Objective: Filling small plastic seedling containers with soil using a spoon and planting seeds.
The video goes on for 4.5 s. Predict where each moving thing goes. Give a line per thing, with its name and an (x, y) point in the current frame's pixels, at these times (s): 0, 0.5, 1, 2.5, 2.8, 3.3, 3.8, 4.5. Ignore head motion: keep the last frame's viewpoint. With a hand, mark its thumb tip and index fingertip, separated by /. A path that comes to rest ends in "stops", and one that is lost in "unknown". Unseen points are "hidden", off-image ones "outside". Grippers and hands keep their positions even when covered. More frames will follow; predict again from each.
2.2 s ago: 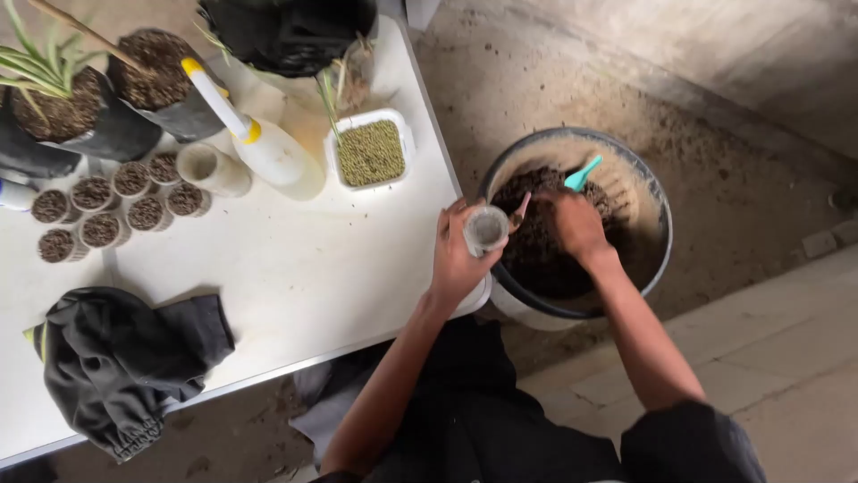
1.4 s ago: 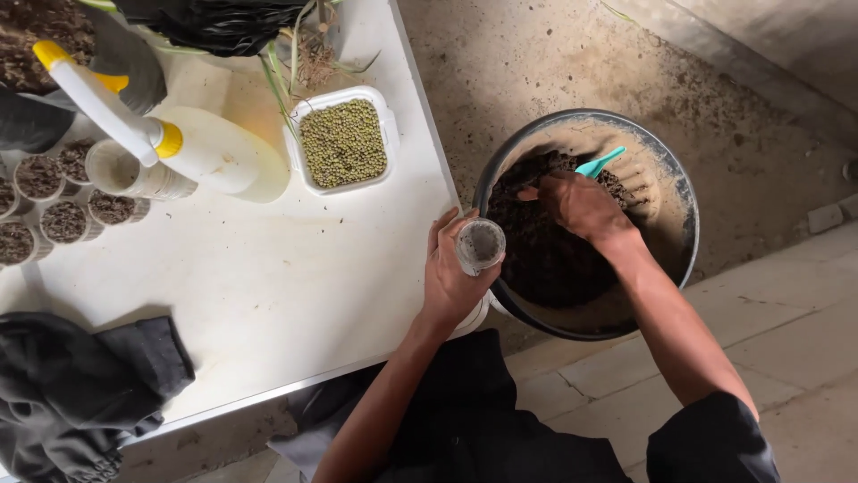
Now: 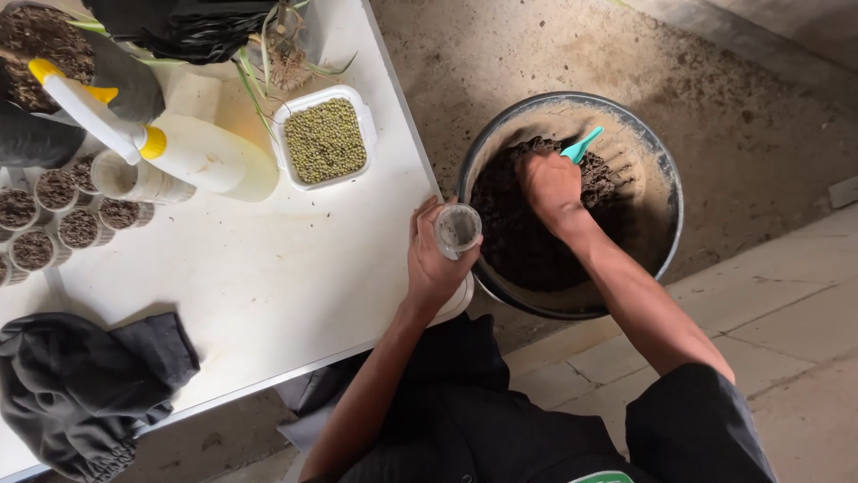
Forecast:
small clear plastic cup: (457, 229) (455, 223) (450, 222) (373, 259) (370, 268) (364, 272) (362, 273) (436, 230)
pink plastic spoon: (500, 179) (500, 176) (500, 173) (373, 260) (365, 272) (375, 269) (391, 260) (515, 163)
left hand: (481, 235)/(447, 207) (477, 233)/(439, 204) (474, 231)/(438, 205) (399, 264)/(360, 245) (396, 268)/(353, 255) (384, 272)/(355, 256) (391, 273)/(353, 256) (459, 232)/(429, 207)
right hand: (524, 169)/(531, 177) (486, 192)/(497, 193) (503, 166)/(503, 173) (388, 263)/(370, 264) (387, 274)/(369, 285) (393, 258)/(377, 268) (404, 247)/(390, 259) (513, 159)/(514, 164)

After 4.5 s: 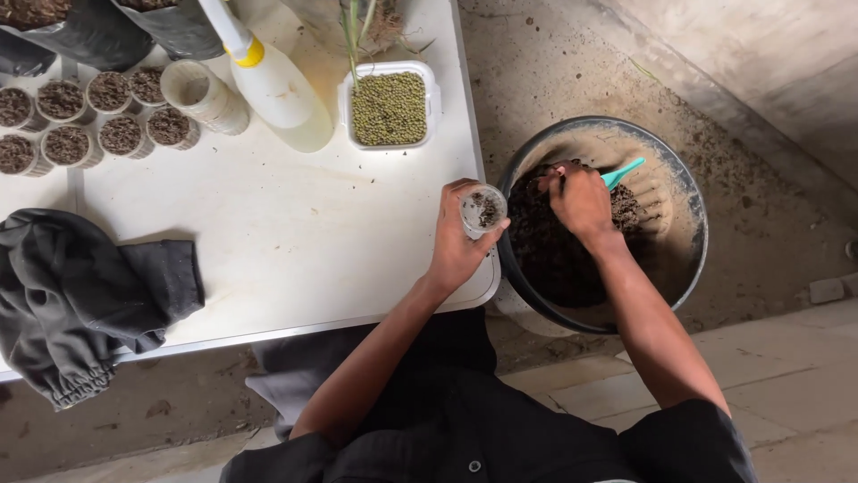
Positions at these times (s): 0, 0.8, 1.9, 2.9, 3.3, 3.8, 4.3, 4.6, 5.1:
small clear plastic cup: (483, 211) (481, 210) (471, 216) (367, 245) (372, 245) (383, 243) (380, 244) (380, 243) (404, 234)
pink plastic spoon: (551, 178) (535, 186) (564, 166) (373, 256) (376, 261) (387, 256) (395, 239) (389, 248) (541, 153)
left hand: (505, 217)/(481, 187) (505, 220)/(479, 191) (495, 227)/(468, 199) (394, 251)/(363, 227) (402, 248)/(371, 228) (410, 248)/(380, 227) (402, 252)/(373, 226) (405, 248)/(377, 221) (432, 244)/(402, 211)
right hand: (551, 173)/(549, 180) (548, 184)/(534, 195) (579, 150)/(562, 164) (391, 253)/(391, 270) (397, 255)/(401, 278) (399, 249)/(396, 266) (414, 241)/(409, 251) (404, 247)/(403, 262) (566, 143)/(553, 146)

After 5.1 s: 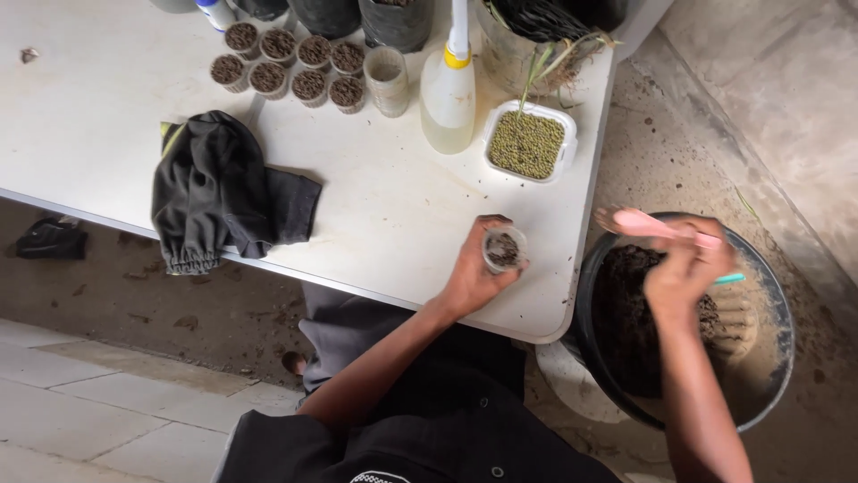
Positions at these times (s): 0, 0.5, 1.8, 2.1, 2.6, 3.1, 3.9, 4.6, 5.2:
small clear plastic cup: (503, 250) (567, 255) (569, 259) (555, 259) (467, 250) (430, 248) (410, 243) (437, 239) (537, 245)
pink plastic spoon: (657, 228) (635, 254) (641, 252) (665, 244) (485, 242) (453, 241) (425, 243) (569, 219) (636, 252)
left hand: (524, 268)/(508, 230) (586, 275)/(573, 233) (581, 278)/(573, 238) (573, 279)/(552, 239) (489, 266)/(477, 232) (448, 260)/(434, 228) (437, 252)/(414, 225) (466, 252)/(438, 223) (559, 265)/(541, 221)
right hand: (688, 227)/(670, 226) (638, 251)/(633, 257) (657, 240)/(646, 252) (689, 230)/(673, 237) (505, 251)/(495, 253) (475, 245)/(461, 256) (427, 239)/(429, 240) (597, 205)/(581, 222) (637, 252)/(633, 255)

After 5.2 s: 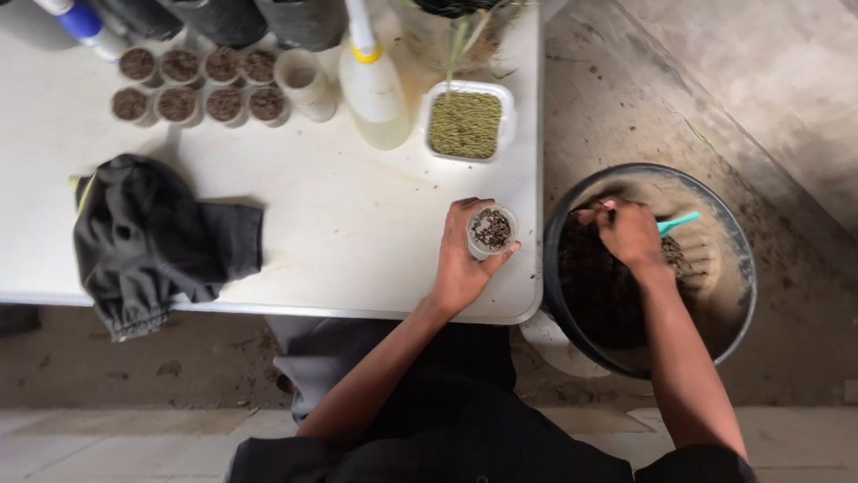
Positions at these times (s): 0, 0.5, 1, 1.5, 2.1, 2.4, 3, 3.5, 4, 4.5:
small clear plastic cup: (491, 231) (520, 242) (518, 243) (520, 244) (520, 243) (521, 244) (445, 238) (317, 236) (252, 242) (223, 232)
pink plastic spoon: (595, 211) (581, 216) (577, 225) (573, 224) (581, 217) (587, 216) (527, 206) (321, 231) (221, 226) (212, 218)
left hand: (517, 247)/(490, 206) (539, 258)/(520, 221) (536, 259)/(517, 221) (538, 259)/(520, 224) (538, 260)/(520, 224) (539, 259)/(521, 224) (462, 256)/(446, 214) (353, 240)/(323, 211) (285, 249)/(252, 220) (254, 246)/(224, 211)
right hand: (596, 211)/(594, 214) (585, 223)/(583, 227) (577, 221)/(567, 230) (575, 219)/(567, 228) (587, 213)/(576, 224) (603, 202)/(591, 210) (549, 186)/(541, 204) (348, 217)/(323, 238) (243, 224)/(235, 226) (220, 207)/(224, 209)

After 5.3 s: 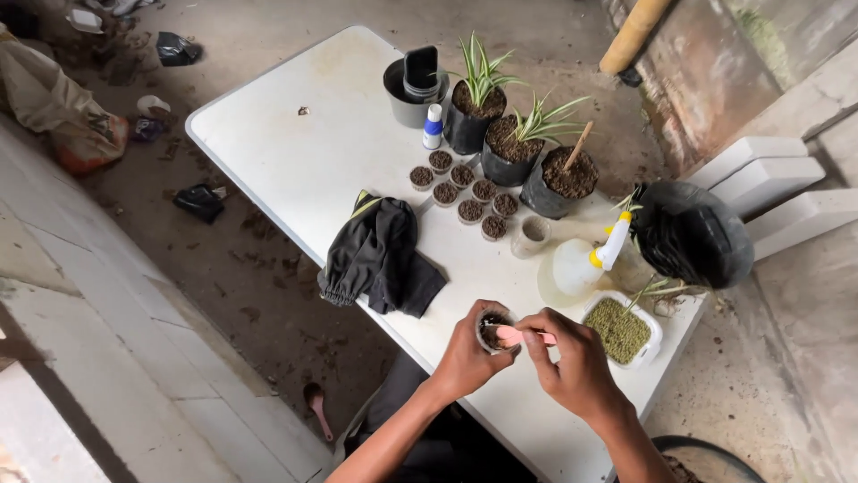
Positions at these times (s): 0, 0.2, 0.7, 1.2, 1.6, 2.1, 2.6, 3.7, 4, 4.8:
small clear plastic cup: (496, 331) (512, 356) (550, 390) (598, 427) (633, 448) (619, 450) (617, 453) stops
pink plastic spoon: (520, 335) (534, 359) (587, 402) outside outside outside (678, 481) outside outside outside
left hand: (513, 349)/(506, 323) (529, 374)/(524, 343) (565, 420)/(565, 374) (605, 457)/(611, 412) (637, 476)/(646, 435) (621, 473)/(635, 435) (616, 473)/(634, 437) (609, 478)/(634, 442) stops
right hand: (527, 333)/(523, 330) (548, 375)/(534, 363) (610, 429)/(598, 417) outside outside (657, 480)/(648, 472) (672, 482)/(663, 467) outside outside outside/(688, 482)

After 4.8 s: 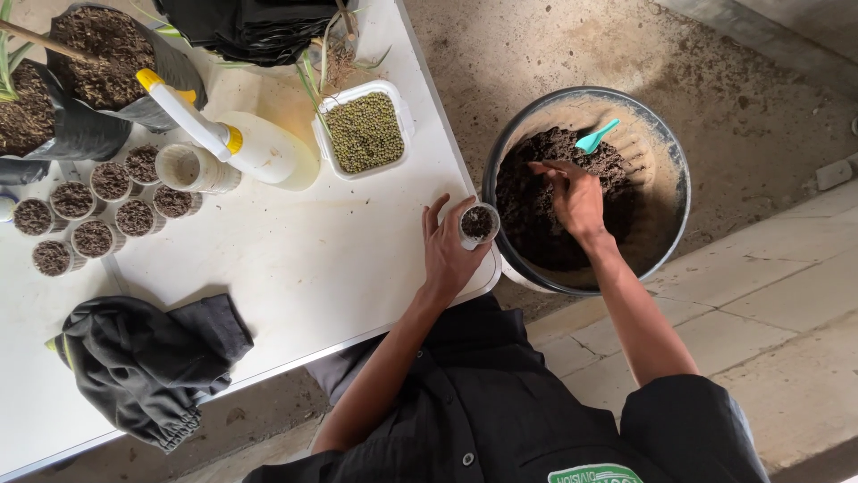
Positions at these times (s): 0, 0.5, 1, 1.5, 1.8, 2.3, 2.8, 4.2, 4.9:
small clear plastic cup: (477, 224) (478, 224) (476, 224) (404, 248) (321, 312) (237, 391) (219, 370) (253, 372) (258, 374)
pink plastic spoon: (542, 168) (527, 177) (555, 169) (497, 198) (304, 341) (205, 422) (223, 363) (237, 388) (269, 374)
left hand: (491, 237)/(472, 201) (492, 237)/(475, 202) (490, 236)/(470, 204) (429, 251)/(396, 226) (354, 318)/(312, 290) (270, 385)/(225, 368) (248, 349)/(220, 353) (286, 370)/(243, 358) (292, 374)/(251, 360)
right hand: (545, 173)/(533, 167) (523, 179)/(519, 186) (570, 162)/(552, 166) (523, 181)/(503, 193) (327, 339)/(315, 351) (224, 426)/(213, 430) (225, 368)/(216, 373) (234, 388)/(257, 381) (273, 377)/(274, 372)

